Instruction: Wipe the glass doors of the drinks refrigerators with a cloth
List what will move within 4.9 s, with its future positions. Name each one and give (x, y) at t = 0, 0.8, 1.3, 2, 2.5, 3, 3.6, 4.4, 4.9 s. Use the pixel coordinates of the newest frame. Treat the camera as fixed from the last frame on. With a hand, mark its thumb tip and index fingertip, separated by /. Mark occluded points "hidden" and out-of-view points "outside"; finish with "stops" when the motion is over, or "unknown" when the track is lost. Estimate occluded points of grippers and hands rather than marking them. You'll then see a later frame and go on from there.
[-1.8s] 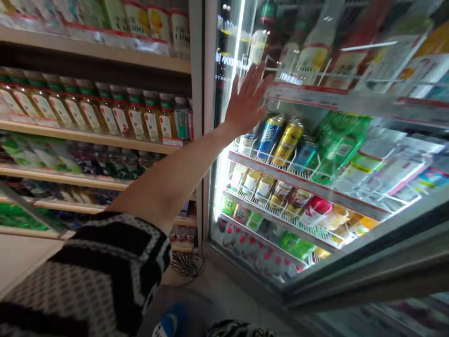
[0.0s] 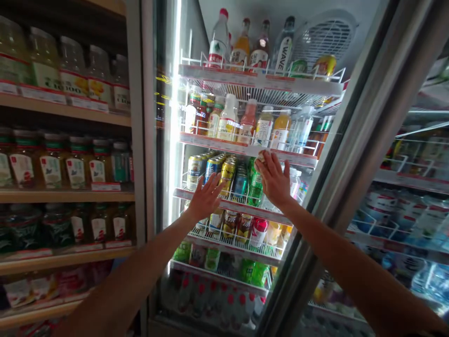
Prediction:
small beige cloth: (262, 158) (230, 172) (285, 163) (235, 180) (209, 158) (188, 137) (165, 180) (242, 174) (280, 203)
left hand: (220, 198)/(225, 184) (204, 194)/(207, 179) (221, 195)/(225, 179) (206, 186)/(208, 171) (180, 180)/(180, 164) (165, 180)/(164, 163) (149, 181)/(147, 163) (214, 186)/(218, 169) (239, 197)/(246, 182)
right hand: (260, 184)/(251, 170) (235, 189)/(225, 179) (277, 188)/(272, 173) (242, 187)/(229, 176) (213, 175)/(203, 165) (192, 158)/(181, 147) (174, 188)/(162, 183) (246, 189)/(237, 178) (286, 205)/(276, 194)

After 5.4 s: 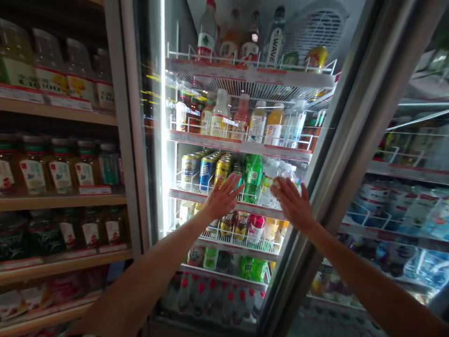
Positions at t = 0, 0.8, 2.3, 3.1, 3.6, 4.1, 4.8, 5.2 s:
small beige cloth: (276, 185) (233, 181) (208, 153) (239, 165) (184, 153) (172, 165) (235, 168) (236, 165)
left hand: (236, 198)/(244, 185) (189, 198)/(198, 183) (206, 165)/(209, 156) (229, 175)/(238, 164) (199, 161)/(198, 150) (193, 171)/(190, 157) (225, 178)/(232, 166) (226, 176)/(233, 164)
right hand: (282, 195)/(274, 183) (237, 191)/(230, 178) (274, 167)/(280, 150) (275, 167)/(280, 150) stops

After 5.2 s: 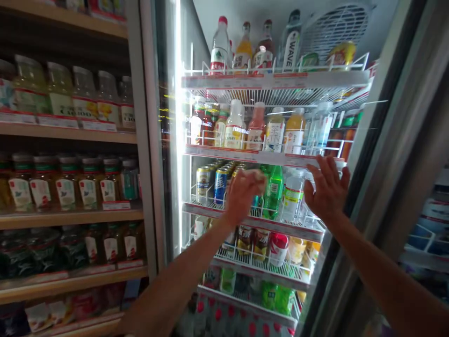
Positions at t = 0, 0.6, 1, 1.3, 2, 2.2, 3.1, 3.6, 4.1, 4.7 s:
small beige cloth: (255, 179) (280, 194) (276, 192) (189, 160) (258, 181) (256, 183) (285, 200) (275, 173) (240, 141) hidden
left hand: (245, 191)/(253, 177) (260, 197)/(273, 188) (265, 198)/(279, 190) (204, 169)/(196, 154) (253, 195)/(262, 183) (244, 195)/(254, 184) (262, 200)/(277, 194) (261, 179)/(274, 171) (238, 156)/(246, 144) unknown
right hand: (306, 182)/(307, 164) (306, 181)/(307, 161) (307, 180)/(306, 161) (307, 179)/(303, 160) (308, 182)/(309, 162) (308, 184)/(311, 161) (308, 181)/(308, 162) (308, 181)/(312, 161) (308, 181)/(315, 161) (309, 178)/(315, 157)

